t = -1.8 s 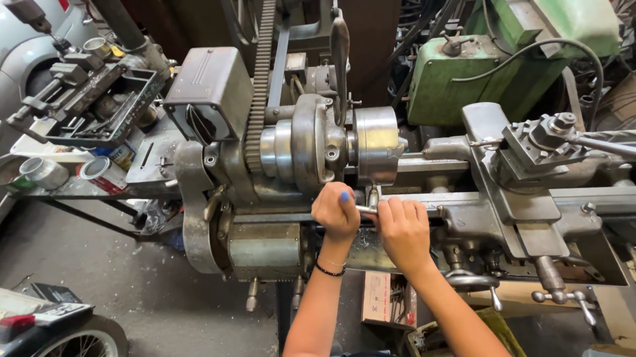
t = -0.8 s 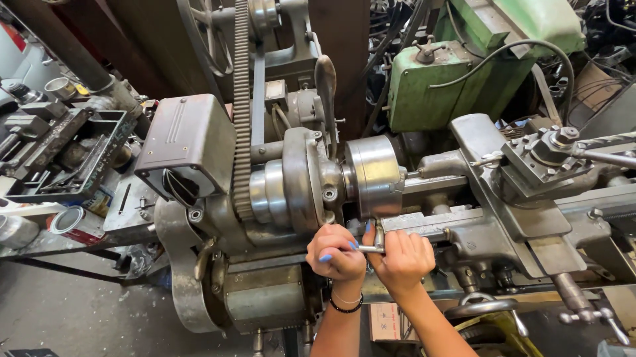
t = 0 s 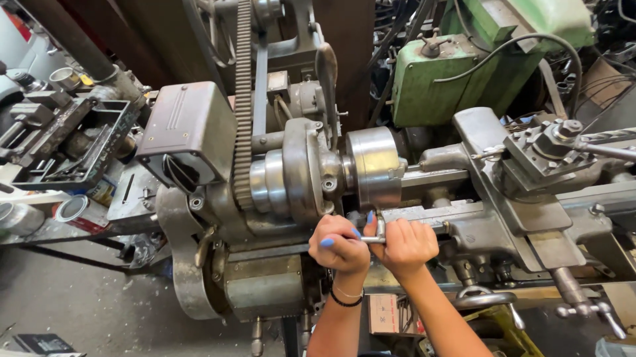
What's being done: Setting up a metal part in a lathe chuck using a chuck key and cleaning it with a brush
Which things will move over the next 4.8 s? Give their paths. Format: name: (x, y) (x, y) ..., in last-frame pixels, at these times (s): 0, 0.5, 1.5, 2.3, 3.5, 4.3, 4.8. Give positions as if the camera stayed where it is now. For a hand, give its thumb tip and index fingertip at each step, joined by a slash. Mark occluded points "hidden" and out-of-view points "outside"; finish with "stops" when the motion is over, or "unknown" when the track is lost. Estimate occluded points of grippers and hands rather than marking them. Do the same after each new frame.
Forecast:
T-handle chuck key: (379, 238) (379, 239) (378, 238) (381, 240) (396, 290) stops
round steel lathe chuck: (375, 167) (375, 167) (375, 167) (375, 167) (375, 167) (375, 166) (368, 154)
left hand: (321, 240)/(354, 241) (323, 238)/(358, 246) (310, 234)/(345, 246) (320, 218)/(354, 237) (407, 215)/(373, 208) (406, 186)/(378, 173) (397, 157)/(379, 134)
right hand: (370, 222)/(390, 240) (377, 222)/(399, 234) (373, 216)/(389, 243) (370, 221)/(393, 239) (409, 266)/(405, 263) (358, 127)/(365, 141) (358, 125)/(357, 138)

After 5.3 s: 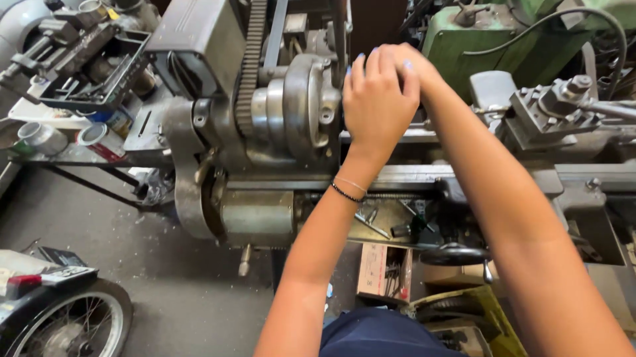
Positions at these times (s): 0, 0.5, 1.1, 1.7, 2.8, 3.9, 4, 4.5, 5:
T-handle chuck key: (372, 224) (372, 224) (372, 224) hidden (368, 64) (351, 80) (351, 79) (351, 81) (357, 85)
round steel lathe chuck: (370, 99) (373, 118) stops
left hand: (406, 68)/(390, 55) (326, 199)/(333, 182) (309, 266)/(319, 258) (317, 293)/(327, 278) (352, 63)/(350, 55) (359, 84)/(342, 92) (360, 82)/(342, 88) (361, 81)/(342, 92) (367, 85)/(352, 100)
right hand: (386, 61)/(396, 73) (390, 233)/(391, 234) (375, 229)/(365, 213) (368, 226)/(370, 221) (376, 71)/(369, 62) (369, 84)/(373, 78) stops

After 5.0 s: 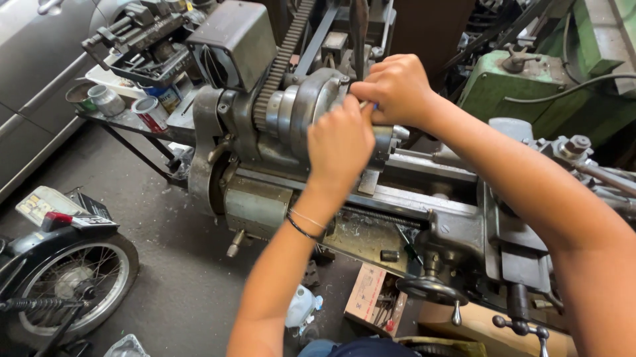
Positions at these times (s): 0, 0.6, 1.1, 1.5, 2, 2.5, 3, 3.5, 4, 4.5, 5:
T-handle chuck key: (364, 105) (356, 115) (359, 124) (368, 105) (380, 81) (393, 55) (355, 69) (352, 76) (352, 78) (379, 95) (379, 95)
small bored metal part: (400, 134) (400, 134) (406, 138) (408, 137) (409, 137) (410, 137) (411, 136) (417, 143) (434, 158) (419, 181) (425, 176)
left hand: (368, 105)/(353, 116) (427, 194)/(415, 177) (408, 141)/(409, 135) (410, 142)/(409, 137) (416, 152)/(410, 134) (419, 142)/(412, 138) (412, 140)/(410, 136) (425, 145)/(426, 140) (444, 169)/(440, 158) (422, 190)/(430, 189) (431, 192)/(437, 177)
right hand: (372, 103)/(373, 102) (347, 108)/(364, 100) (359, 111)/(369, 113) (363, 114)/(348, 84) (351, 112)/(408, 43) (358, 116)/(383, 68) (390, 111)/(357, 63) (374, 113)/(354, 68) (364, 119)/(356, 69) (431, 122)/(450, 66) (551, 238)/(547, 200)

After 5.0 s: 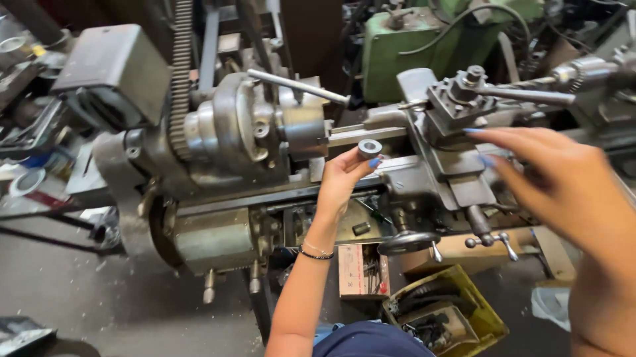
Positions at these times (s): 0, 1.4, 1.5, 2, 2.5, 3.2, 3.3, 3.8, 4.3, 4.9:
small bored metal part: (369, 150) (344, 205) (345, 205) (379, 183) (377, 175) (359, 178) (354, 176) (351, 175) (356, 177) (360, 178)
black-handled brush: hidden hidden hidden (582, 194) (555, 168) (444, 155) (428, 160) (431, 145) (430, 151) (423, 160)
left hand: (379, 162)/(378, 146) (356, 218)/(342, 198) (358, 218)/(343, 198) (389, 197)/(371, 174) (382, 189)/(371, 163) (360, 192)/(353, 164) (357, 191)/(350, 163) (350, 189)/(346, 161) (353, 186)/(351, 163) (357, 187)/(359, 166)
right hand: (493, 164)/(478, 134) (524, 207)/(522, 202) (523, 211)/(523, 206) (567, 191)/(568, 189) (595, 208)/(601, 177) (465, 142)/(481, 151) (463, 148)/(477, 150) (464, 128)/(481, 136) (450, 138)/(469, 137) (434, 156)/(456, 149)

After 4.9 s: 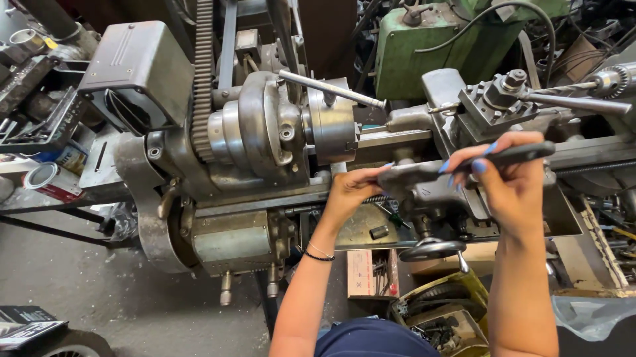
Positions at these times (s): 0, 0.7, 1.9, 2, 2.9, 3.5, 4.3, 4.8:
small bored metal part: (388, 180) (371, 192) (393, 197) (393, 194) (403, 191) (399, 195) (391, 182) (386, 182)
black-handled brush: (465, 166) (430, 207) hidden hidden hidden hidden hidden hidden
left hand: (383, 189)/(387, 168) (382, 198)/(377, 173) (387, 210)/(393, 187) (391, 206)/(392, 180) (411, 203)/(403, 174) (409, 207)/(395, 183) (384, 180)/(398, 180) (397, 191)/(380, 170)
right hand: (479, 161)/(503, 155) (419, 212)/(415, 208) (410, 232)/(402, 203) (408, 224)/(397, 198) (437, 185)/(433, 185) (450, 184)/(448, 156) (393, 189)/(395, 172) (408, 186)/(403, 178)

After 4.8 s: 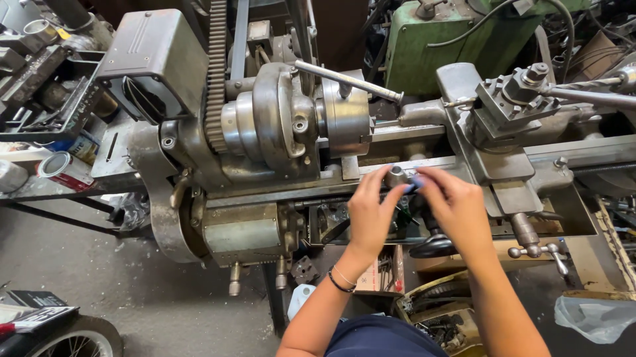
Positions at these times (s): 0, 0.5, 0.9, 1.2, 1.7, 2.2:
small bored metal part: (396, 176) (376, 158) (350, 166) stops
left hand: (408, 186)/(391, 164) (351, 203)/(353, 179) (329, 209)/(337, 188) (353, 193)/(359, 190) (447, 183)/(455, 128) (401, 191)/(392, 162)
right hand: (419, 181)/(414, 172) (372, 168)/(374, 151) (343, 177)/(355, 169) (370, 171)/(369, 166) (429, 154)/(425, 122) (560, 148)/(545, 119)

